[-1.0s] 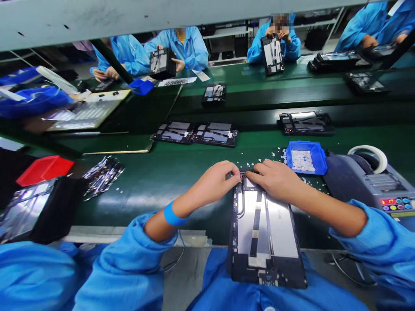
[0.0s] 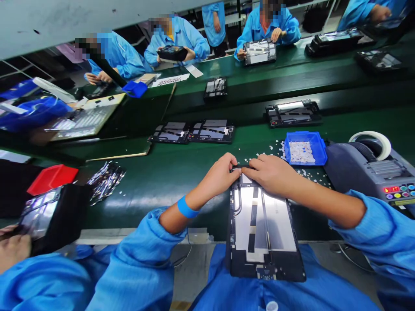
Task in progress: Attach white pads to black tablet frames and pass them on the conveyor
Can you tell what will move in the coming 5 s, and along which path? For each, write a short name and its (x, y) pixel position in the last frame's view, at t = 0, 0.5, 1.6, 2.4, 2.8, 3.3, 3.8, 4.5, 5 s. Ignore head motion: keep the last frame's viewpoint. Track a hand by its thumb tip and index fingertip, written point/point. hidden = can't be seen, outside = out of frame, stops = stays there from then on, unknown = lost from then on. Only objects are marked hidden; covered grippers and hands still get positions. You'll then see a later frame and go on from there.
black tablet frame: (264, 225) (264, 225) hidden (132, 203) stops
black tablet frame: (293, 113) (293, 113) hidden hidden (241, 160) (259, 240) (260, 238) (264, 248) (266, 249)

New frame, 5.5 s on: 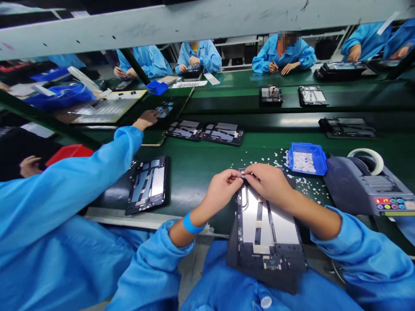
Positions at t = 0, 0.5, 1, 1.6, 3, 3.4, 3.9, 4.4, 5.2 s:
left hand: (242, 180)/(243, 179) (242, 181)/(244, 184) (238, 180)/(236, 182) (239, 181)/(240, 183) (234, 176)/(241, 171) (235, 179)/(242, 173) (236, 177)/(241, 177) (234, 177)/(244, 175) (228, 179)/(240, 175)
right hand: (247, 175)/(244, 179) (247, 178)/(246, 181) (305, 156)/(304, 159) (246, 180)/(248, 183) (248, 167)/(253, 175) (249, 168)/(253, 175) (254, 171)/(249, 172) (254, 171)/(250, 172) (250, 178)/(245, 180)

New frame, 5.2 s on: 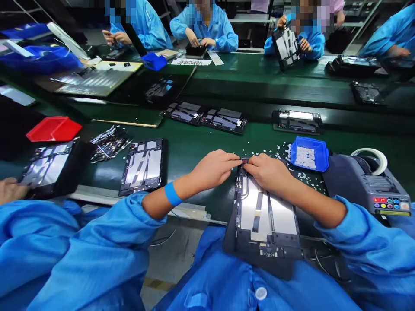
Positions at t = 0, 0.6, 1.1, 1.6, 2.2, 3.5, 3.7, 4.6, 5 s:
black tablet frame: (266, 213) (260, 201) (260, 201) (265, 210) (266, 212) (263, 197) (263, 203) (264, 208) (266, 211)
small piece of tape: hidden (381, 215) (373, 209) (264, 163) hidden hidden hidden hidden hidden
left hand: (229, 168)/(242, 165) (242, 167)/(241, 152) (243, 166)/(241, 157) (247, 161)/(245, 165) (240, 172)/(241, 176) (230, 164)/(232, 168) (239, 160)/(239, 164) (243, 162)/(244, 165) (247, 160)/(247, 164)
right hand: (251, 169)/(245, 170) (393, 210)/(389, 215) (376, 213)/(367, 216) (271, 166)/(263, 164) (261, 165)/(253, 163) (278, 151)/(271, 141) (264, 161)/(254, 158) (261, 168)/(251, 162) (261, 167)/(252, 164)

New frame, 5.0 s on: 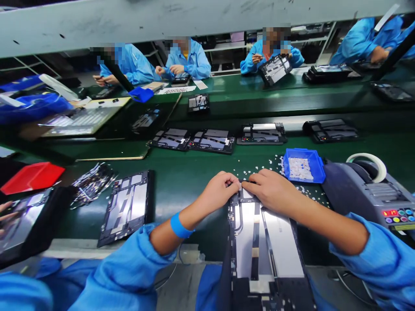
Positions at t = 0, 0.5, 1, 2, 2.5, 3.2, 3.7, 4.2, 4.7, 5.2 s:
black tablet frame: (266, 247) (266, 247) (265, 245) (193, 196) (117, 203) stops
black tablet frame: (262, 133) (262, 133) (262, 133) (262, 133) (258, 124) (252, 110) (253, 220) (252, 224) (260, 224) hidden
black tablet frame: (331, 130) (331, 130) (331, 130) (331, 130) (331, 130) (331, 130) (331, 130) (293, 112) (273, 102) (282, 275)
left hand: (238, 185)/(238, 189) (236, 185)/(237, 188) (239, 184)/(238, 178) (167, 193)/(165, 178) (100, 194)/(93, 194) (215, 149)/(220, 149) (235, 208)/(244, 186) (231, 212)/(227, 190) (238, 218)/(234, 191) (237, 211)/(239, 188)
right hand: (254, 190)/(245, 188) (254, 191)/(244, 188) (256, 192)/(247, 190) (270, 144)/(272, 143) unknown

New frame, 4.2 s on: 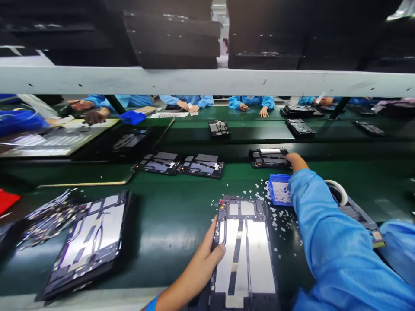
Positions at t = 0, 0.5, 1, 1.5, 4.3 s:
black tablet frame: (243, 255) (248, 263) hidden hidden hidden
black tablet frame: (270, 153) (257, 142) (267, 302) (250, 288) (247, 256)
left hand: (221, 242)/(217, 217) (228, 249)/(224, 219) (227, 241)/(230, 216) (224, 250)/(223, 223) (219, 205)/(217, 196)

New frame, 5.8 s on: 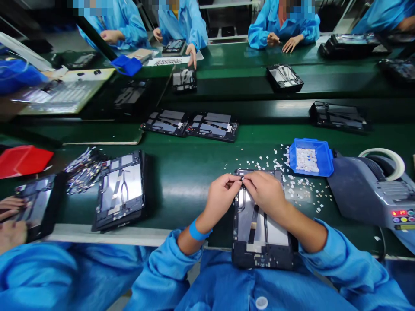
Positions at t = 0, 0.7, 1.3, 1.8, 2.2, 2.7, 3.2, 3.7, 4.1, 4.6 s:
left hand: (239, 181)/(241, 181) (239, 184)/(243, 186) (240, 180)/(235, 179) (240, 183)/(240, 184) (241, 181)/(238, 181) (231, 180)/(237, 176) (235, 181)/(242, 175) (228, 177)/(242, 175) (232, 180)/(244, 175) (238, 174)/(244, 165)
right hand: (245, 180)/(243, 182) (246, 181)/(243, 183) (287, 171)/(284, 173) (249, 181)/(247, 185) (293, 165)/(293, 168) (248, 171)/(251, 179) (247, 172)/(250, 179) (253, 185)/(242, 180) (292, 193)/(279, 187) (407, 219)/(397, 223)

